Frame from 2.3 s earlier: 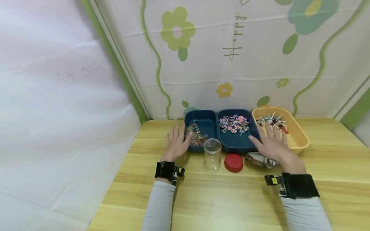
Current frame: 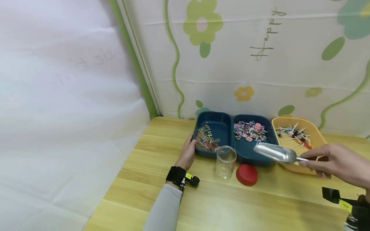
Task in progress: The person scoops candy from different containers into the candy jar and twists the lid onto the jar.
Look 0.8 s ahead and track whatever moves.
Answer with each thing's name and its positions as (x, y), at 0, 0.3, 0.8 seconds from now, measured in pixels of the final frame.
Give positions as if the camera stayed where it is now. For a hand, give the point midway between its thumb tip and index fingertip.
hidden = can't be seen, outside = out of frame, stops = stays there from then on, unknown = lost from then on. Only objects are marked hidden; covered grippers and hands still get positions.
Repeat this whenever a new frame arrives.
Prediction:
metal scoop: (279, 153) (252, 136) hidden
right hand: (299, 165) (271, 141) unknown

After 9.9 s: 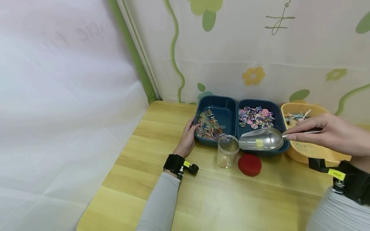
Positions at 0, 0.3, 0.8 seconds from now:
yellow lollipop: (260, 143) (231, 147) hidden

